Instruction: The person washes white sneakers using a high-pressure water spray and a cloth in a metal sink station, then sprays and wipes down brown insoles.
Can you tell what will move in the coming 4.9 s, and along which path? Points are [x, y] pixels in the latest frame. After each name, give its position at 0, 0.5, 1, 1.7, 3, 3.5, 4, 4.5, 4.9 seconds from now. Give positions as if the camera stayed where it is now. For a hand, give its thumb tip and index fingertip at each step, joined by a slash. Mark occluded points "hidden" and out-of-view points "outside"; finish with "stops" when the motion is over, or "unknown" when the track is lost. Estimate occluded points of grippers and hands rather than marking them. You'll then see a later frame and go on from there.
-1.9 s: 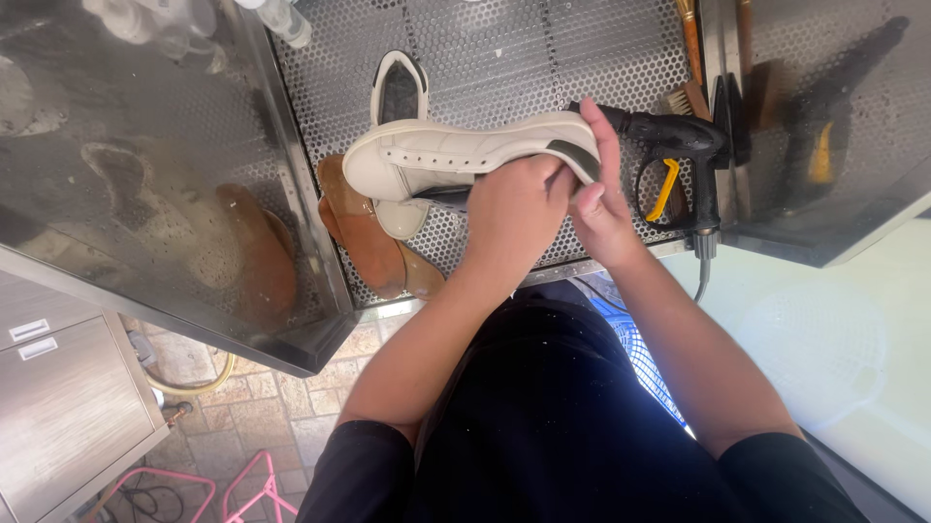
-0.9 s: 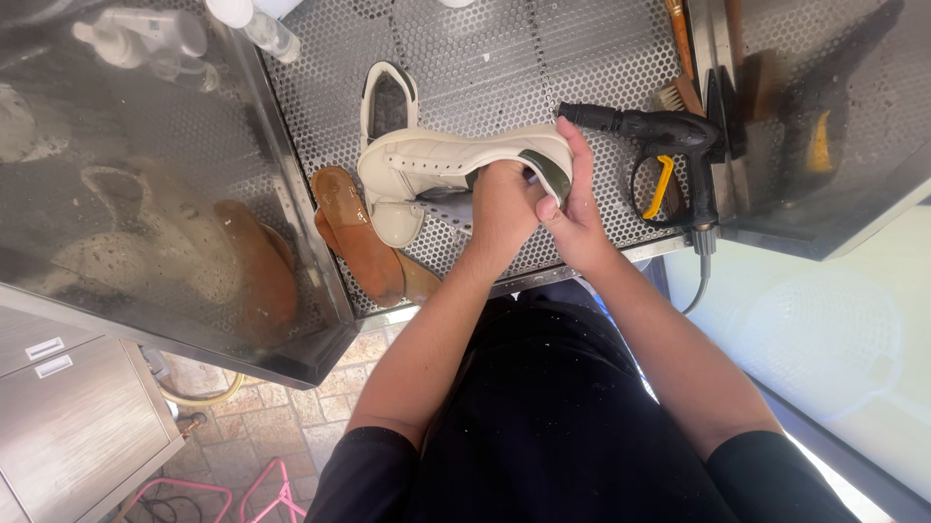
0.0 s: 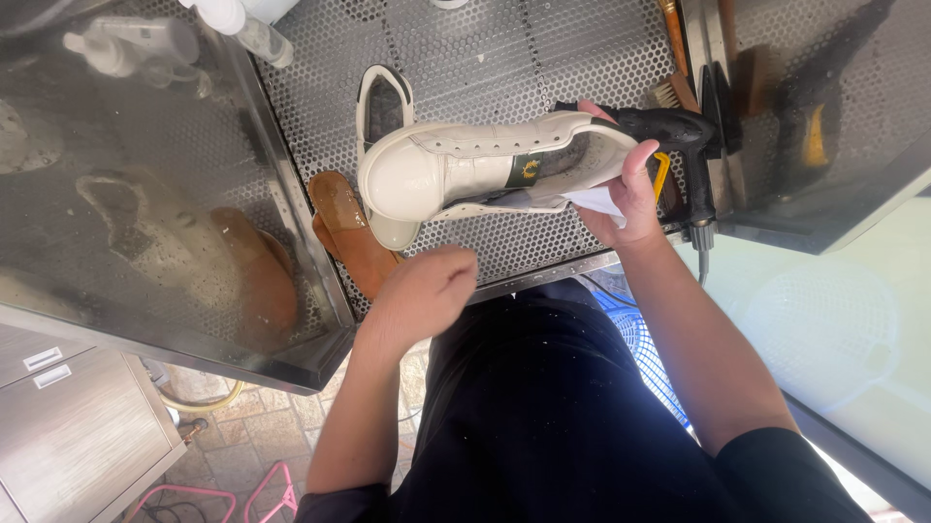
white sneaker with paper tag: [495, 167] [503, 174] [520, 166] [552, 182] [545, 207] [546, 212] [549, 210] [540, 209] [534, 218]
white sneaker: [384, 123] [384, 123] [384, 123] [375, 135] [454, 125] [460, 118] [497, 137] [464, 137] [499, 163]
left hand: [471, 274]/[464, 281] [347, 192]/[395, 169] [423, 114]/[464, 94] [425, 176]/[350, 148] [463, 166]/[464, 153] [465, 158]/[448, 117] [449, 178]/[476, 170] [455, 177]/[463, 153] [510, 195]/[489, 137]
right hand: [659, 146]/[583, 106] [621, 174]/[603, 98] [576, 243]/[558, 225] [627, 185]/[629, 164] [598, 175]/[610, 135] [598, 179]/[609, 140] [594, 178]/[604, 137] [591, 180]/[612, 140] [573, 184]/[553, 130]

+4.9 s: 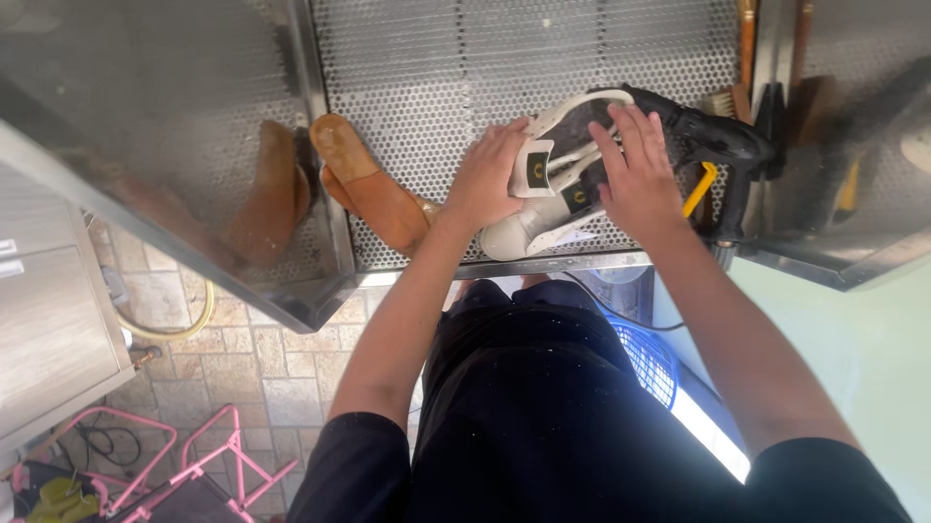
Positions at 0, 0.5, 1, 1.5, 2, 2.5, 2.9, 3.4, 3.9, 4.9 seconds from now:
white sneaker with paper tag: [556, 215] [542, 214] [524, 245] [338, 340] [128, 409] [397, 185] [508, 173] [514, 182] [485, 189] outside
white sneaker: [550, 148] [534, 150] [535, 158] [308, 246] [110, 338] [451, 199] [546, 202] [536, 221] [511, 226] [22, 14]
brown insole: [370, 186] [363, 187] [382, 195] [306, 299] [243, 385] [196, 397] [201, 360] [184, 335] [168, 311] [358, 267]
brown insole: [343, 195] [425, 227] [399, 245] [319, 310] [254, 362] [201, 405] [211, 366] [192, 343] [182, 314] [284, 295]
left hand: [538, 187]/[530, 124] [411, 215]/[351, 213] [400, 212]/[376, 204] [373, 267]/[374, 250] [250, 390]/[254, 374] [190, 410]/[190, 389] [190, 376]/[190, 355] [166, 345]/[167, 328] [135, 317]/[151, 300] [197, 230]/[300, 242]
right hand: [601, 188]/[595, 130] [589, 167]/[579, 147] [608, 206]/[610, 188] [464, 298]/[439, 268] [288, 358]/[296, 345] [444, 203]/[458, 199] [527, 191]/[537, 190] [498, 188]/[524, 193] [466, 200]/[502, 200] [404, 308]/[421, 287]

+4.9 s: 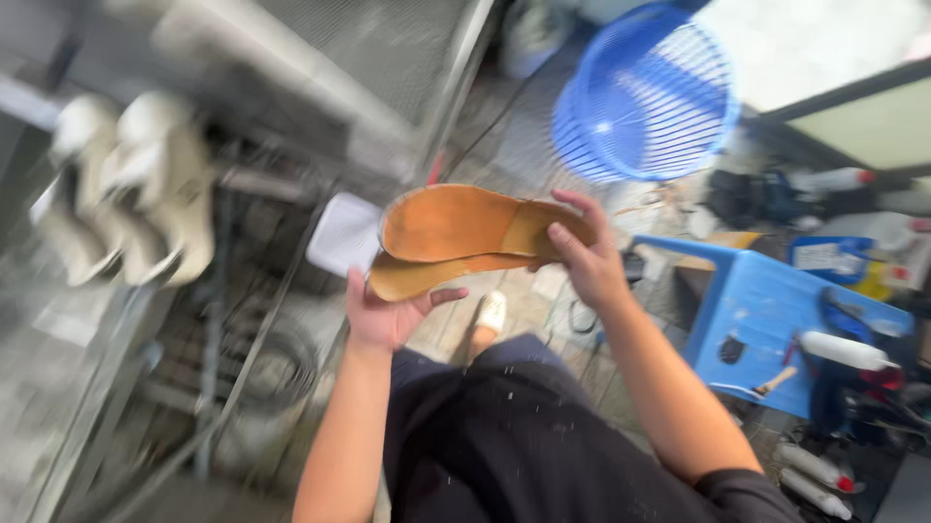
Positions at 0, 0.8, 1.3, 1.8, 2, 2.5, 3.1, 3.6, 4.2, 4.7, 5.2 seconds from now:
brown insole: [483, 224] [461, 151] [465, 29] [432, 63] [429, 67] [415, 55] [403, 56] [415, 43] [432, 57] [424, 59] [423, 56]
brown insole: [436, 273] [388, 146] [405, 163] [367, 184] stops
black high-pressure spray gun: hidden outside outside outside outside [535, 22] [482, 40] [490, 53] [514, 48] [498, 60] [479, 34]
left hand: [348, 269]/[424, 234] [434, 182]/[428, 166] [434, 166]/[440, 173] [525, 103]/[475, 89] [518, 112]/[484, 83] [510, 128]/[476, 79] [508, 124]/[467, 75] [493, 103]/[491, 101] [513, 126]/[496, 88] [510, 137]/[486, 97] [500, 142]/[493, 101]
right hand: [555, 237]/[556, 209] [503, 199]/[512, 192] [543, 82]/[551, 31] outside [628, 8]/[612, 13] [554, 59]/[577, 75] [493, 80]/[520, 88] [513, 92]/[524, 99] [543, 94]/[572, 106] [520, 100]/[548, 112] [504, 73]/[528, 81]

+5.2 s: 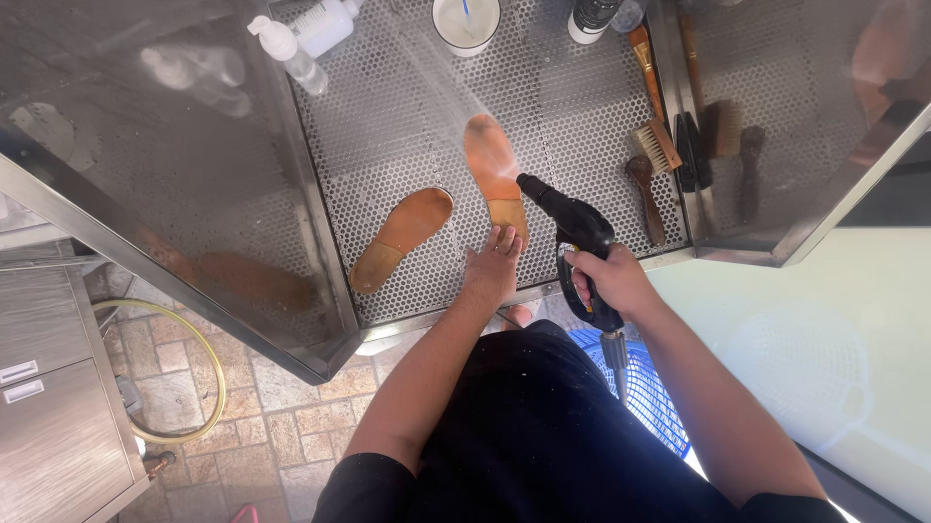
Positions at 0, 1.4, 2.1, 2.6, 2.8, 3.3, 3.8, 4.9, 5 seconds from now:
brown insole: [496, 177] [497, 176] [497, 174] [494, 173] [495, 173] [497, 169] [475, 165] [495, 171] [496, 173]
black high-pressure spray gun: [579, 230] [553, 171] [543, 180] [534, 168] [535, 169] [566, 175] [643, 289] [570, 238] [567, 232]
left hand: [507, 273]/[517, 239] [507, 273]/[520, 236] [507, 270]/[522, 234] [505, 273]/[521, 234] [507, 274]/[522, 234] [509, 269]/[517, 231] [520, 184]/[525, 179] [523, 272]/[526, 228] [519, 273]/[528, 228]
right hand: [568, 256]/[579, 272] [542, 203]/[549, 214] [532, 209]/[543, 223] [524, 199]/[534, 212] [527, 199]/[537, 213] [553, 205]/[556, 211] [622, 320]/[623, 318] [556, 261]/[572, 285] [552, 256]/[567, 279]

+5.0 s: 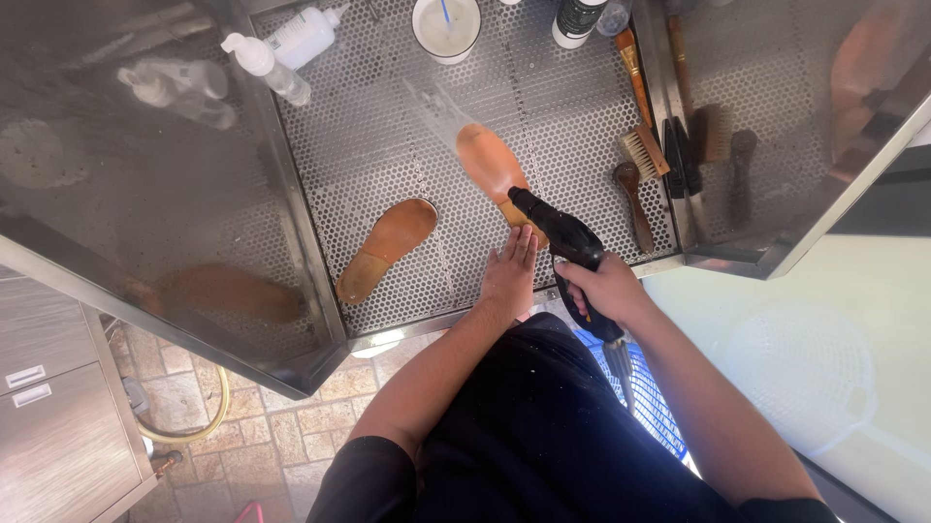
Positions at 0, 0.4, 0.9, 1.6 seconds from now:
brown insole: [387, 250] [387, 250] [387, 250] [397, 204]
black high-pressure spray gun: [573, 243] [555, 212] [576, 207] [550, 233]
left hand: [524, 277]/[531, 232] [526, 276]/[535, 238] [526, 272]/[534, 243] [435, 248]/[393, 217]
right hand: [558, 266]/[573, 289] [545, 237]/[556, 257] [564, 241]/[568, 249] [541, 260]/[546, 266]

